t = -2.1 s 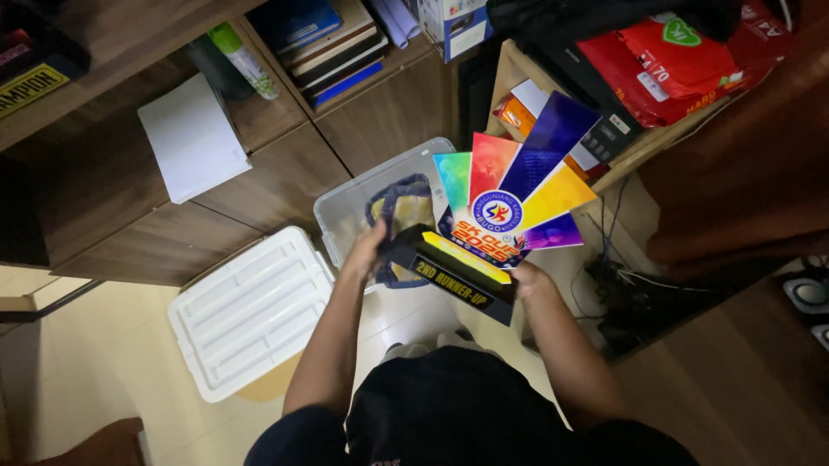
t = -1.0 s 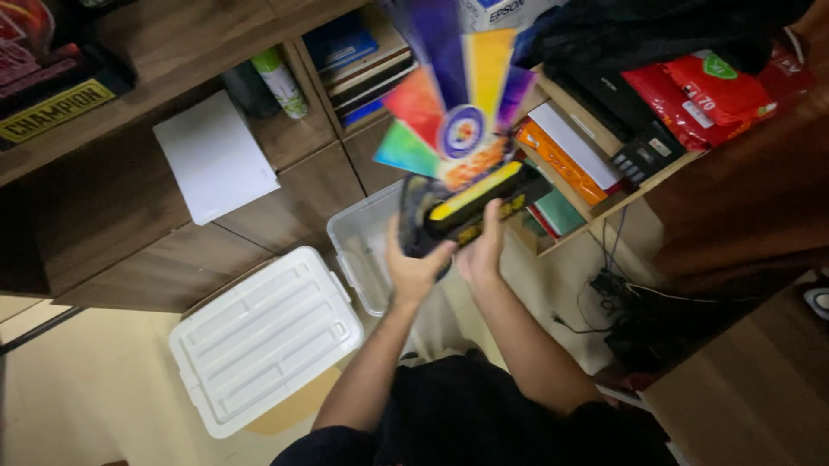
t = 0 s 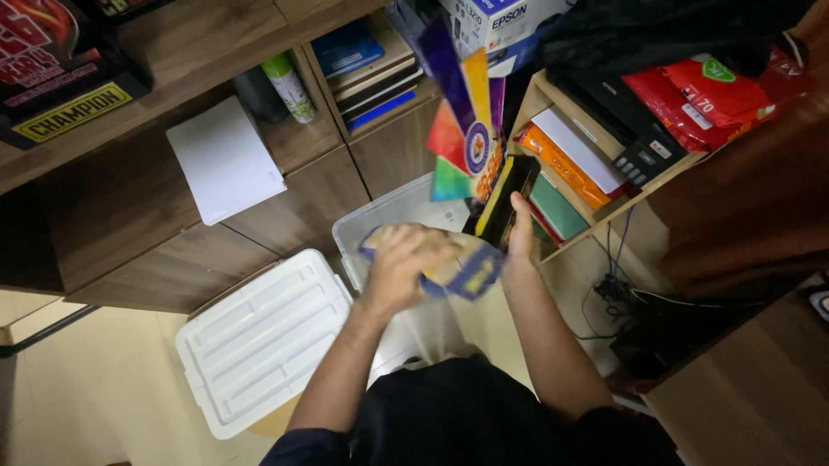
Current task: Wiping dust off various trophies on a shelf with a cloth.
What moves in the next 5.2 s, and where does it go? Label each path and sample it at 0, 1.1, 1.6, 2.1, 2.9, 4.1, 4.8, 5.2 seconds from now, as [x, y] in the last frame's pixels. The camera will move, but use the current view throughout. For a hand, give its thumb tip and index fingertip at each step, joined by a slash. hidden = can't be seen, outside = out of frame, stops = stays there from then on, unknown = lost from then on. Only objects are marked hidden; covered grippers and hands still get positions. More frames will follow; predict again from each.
multicolored fan-shaped 2nd runner-up trophy: [479, 155] [523, 184] [509, 178] [517, 171] [573, 187] [586, 192] [427, 146] [345, 105]
yellow cloth with blue trim: [443, 261] [440, 230] [423, 208] [466, 227] [515, 234] [501, 310] [418, 236] [360, 183]
left hand: [448, 274]/[459, 250] [454, 242]/[472, 236] [442, 218]/[463, 207] [480, 251]/[507, 242] [517, 247]/[539, 246] [492, 299]/[515, 284] [412, 205]/[403, 181] [346, 145]/[346, 130]
right hand: [518, 192]/[492, 187] [495, 225]/[462, 245] [486, 229]/[456, 243] [471, 237]/[444, 236] [506, 226]/[479, 251] [592, 224]/[560, 214] [473, 174]/[499, 151] [405, 137]/[428, 120]

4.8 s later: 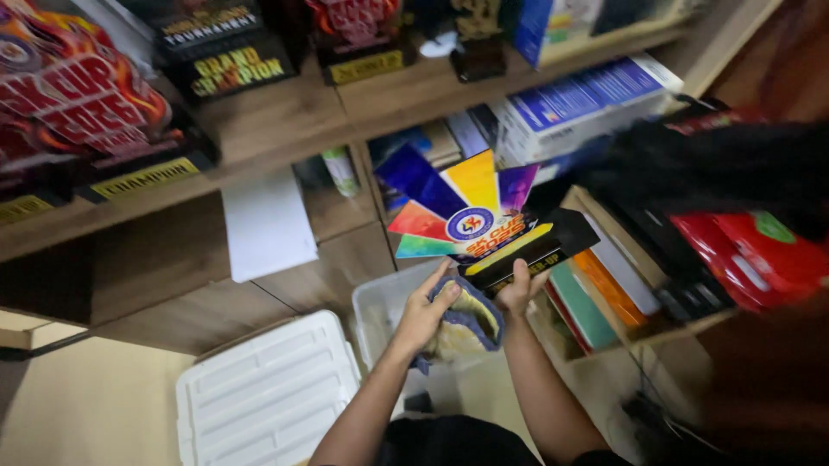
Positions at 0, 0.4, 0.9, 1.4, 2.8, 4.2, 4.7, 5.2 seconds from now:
multicolored fan-shaped 2nd runner-up trophy: [477, 228] [392, 172] [344, 48] [377, 25] [373, 26] stops
yellow cloth with blue trim: [460, 321] [410, 261] [376, 142] [387, 116] [380, 154] [411, 342] [449, 383] [392, 367]
left hand: [459, 290]/[451, 262] [403, 224]/[404, 208] [350, 100]/[351, 100] [363, 73]/[357, 71] [360, 127]/[344, 113] [410, 343]/[418, 335] [450, 377]/[459, 372] [395, 365]/[399, 355]
right hand: [520, 262]/[548, 241] [457, 218]/[480, 202] [430, 106]/[457, 80] [421, 101]/[431, 69] [416, 98]/[429, 64] [417, 338]/[418, 326] [454, 374]/[454, 363] [401, 355]/[401, 343]

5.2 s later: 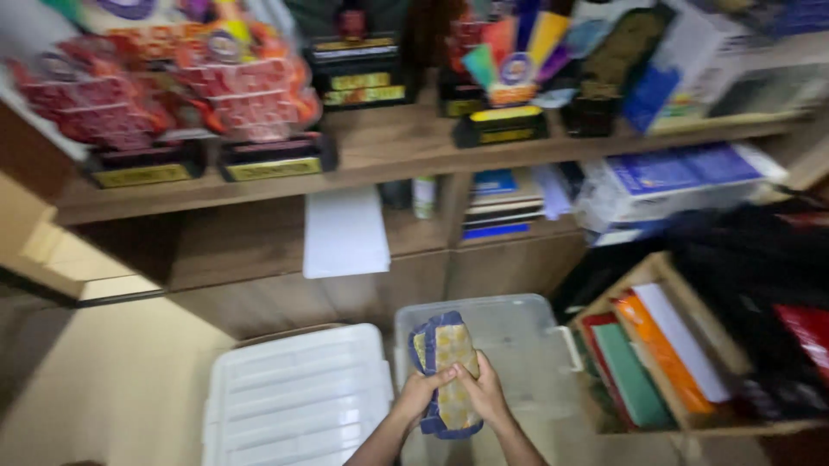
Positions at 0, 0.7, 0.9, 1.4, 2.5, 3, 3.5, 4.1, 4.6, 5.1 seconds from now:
yellow cloth with blue trim: [447, 373] [295, 353] [274, 342] [295, 312] [250, 297] [307, 263] [356, 359] [389, 367] [444, 408] outside
red flame SK Cup 2026 champion trophy: [253, 101] [253, 101] [253, 101] [232, 90] [277, 127] [354, 216] [398, 350] [432, 377] [525, 438] outside
left hand: [452, 371]/[455, 363] [289, 346]/[294, 337] [267, 328]/[275, 321] [285, 304]/[288, 295] [240, 292]/[239, 277] [301, 252]/[301, 235] [354, 344]/[359, 338] [388, 361]/[391, 343] [453, 411]/[457, 393] outside
right hand: [457, 363]/[457, 352] [364, 266]/[369, 244] [347, 195]/[360, 161] [298, 165]/[312, 116] [340, 196]/[346, 156] [420, 271]/[420, 231] [451, 400]/[453, 367] [474, 449]/[470, 416] outside/[545, 462] outside

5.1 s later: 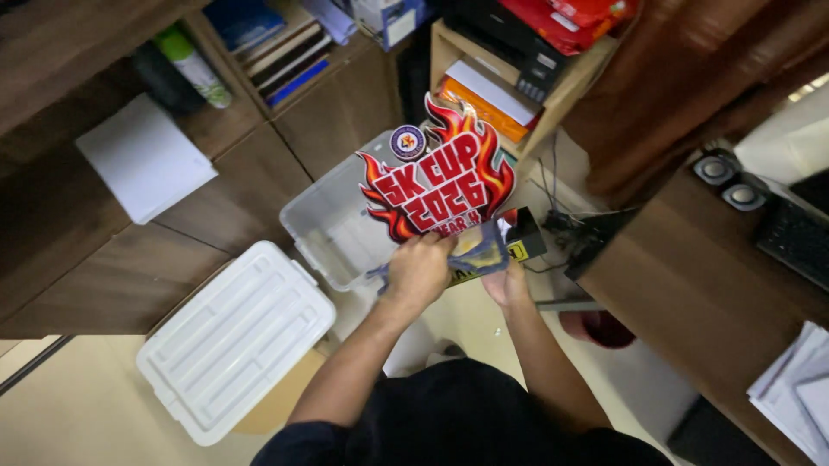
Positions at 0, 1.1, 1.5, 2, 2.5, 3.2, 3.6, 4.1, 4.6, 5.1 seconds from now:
yellow cloth with blue trim: [460, 254] [430, 220] [386, 216] [346, 242] [417, 201] [418, 160] [421, 160] [357, 155] [347, 215] [347, 220]
red flame SK Cup 2026 champion trophy: [440, 201] [382, 188] [340, 189] [331, 198] [381, 195] [416, 201] [409, 203] [377, 197] [344, 202] [366, 182]
left hand: [441, 256]/[452, 243] [410, 226]/[422, 211] [369, 226]/[380, 208] [327, 254]/[342, 237] [413, 215]/[414, 186] [412, 167]/[416, 145] [421, 170]/[417, 158] [352, 160]/[353, 139] [335, 228]/[338, 208] [330, 236]/[335, 211]
right hand: [503, 257]/[482, 238] [452, 232]/[439, 211] [401, 232]/[397, 209] [399, 234]/[383, 220] [444, 231]/[438, 213] [474, 226]/[465, 214] [472, 225]/[461, 214] [437, 220]/[430, 205] [423, 213]/[408, 197] [443, 202]/[421, 183]

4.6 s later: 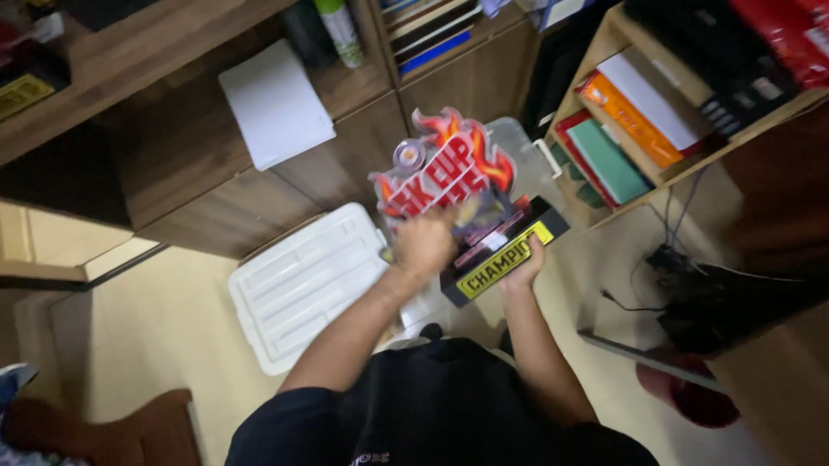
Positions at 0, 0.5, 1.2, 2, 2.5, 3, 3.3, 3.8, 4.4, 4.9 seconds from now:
yellow cloth with blue trim: [460, 220] [460, 226] [524, 196] [504, 157] [540, 215] [485, 274] [530, 300] [587, 316] [552, 278] [479, 233]
red flame SK Cup 2026 champion trophy: [453, 201] [483, 187] [567, 206] [516, 217] [470, 206] [499, 186] [537, 182] [581, 167] [602, 187] [556, 288]
left hand: [445, 231]/[452, 211] [439, 238]/[450, 215] [512, 220]/[517, 191] [498, 173]/[496, 151] [528, 230]/[536, 205] [466, 292]/[480, 260] [510, 294]/[535, 280] [557, 303]/[593, 296] [524, 274]/[548, 262] [479, 212]/[493, 170]
right hand: [535, 234]/[521, 211] [564, 230]/[543, 202] [653, 252]/[629, 222] [595, 249]/[575, 229] [555, 238]/[534, 227] [576, 224]/[555, 208] [605, 223]/[576, 195] [629, 219]/[588, 203] [642, 231]/[603, 215] [542, 268]/[512, 269]

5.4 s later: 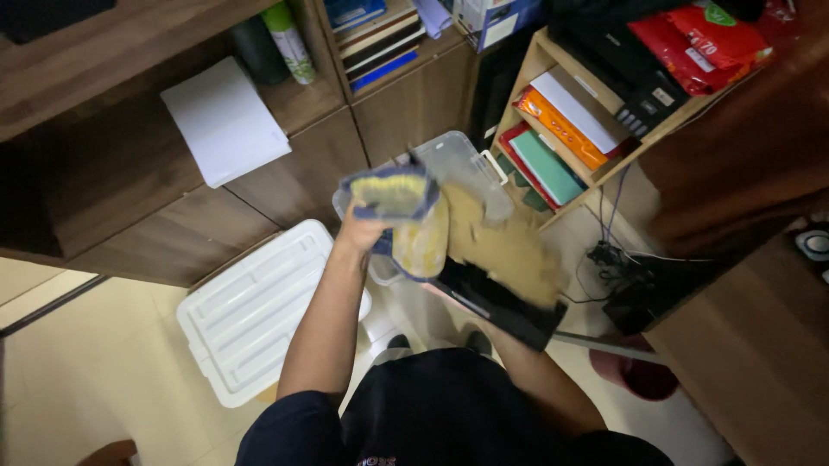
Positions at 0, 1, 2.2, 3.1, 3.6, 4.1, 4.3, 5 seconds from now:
yellow cloth with blue trim: [402, 217] [394, 188] [516, 269] [566, 242] [559, 247] [452, 285] [413, 267] [465, 282]
red flame SK Cup 2026 champion trophy: [492, 259] [474, 186] [498, 212] [479, 215] [508, 197] [508, 196] [508, 205] [474, 187]
left hand: [401, 204]/[402, 182] [386, 220]/[373, 200] [499, 282]/[513, 259] [594, 210]/[578, 215] [554, 258]/[557, 245] [436, 287]/[455, 271] [407, 268]/[418, 256] [450, 298]/[463, 275]
right hand: [461, 259]/[437, 255] [571, 228]/[534, 189] [606, 230]/[572, 204] [595, 247]/[559, 218] [617, 243]/[573, 211] [590, 235]/[555, 208] [571, 241]/[537, 215] [572, 243]/[528, 211]

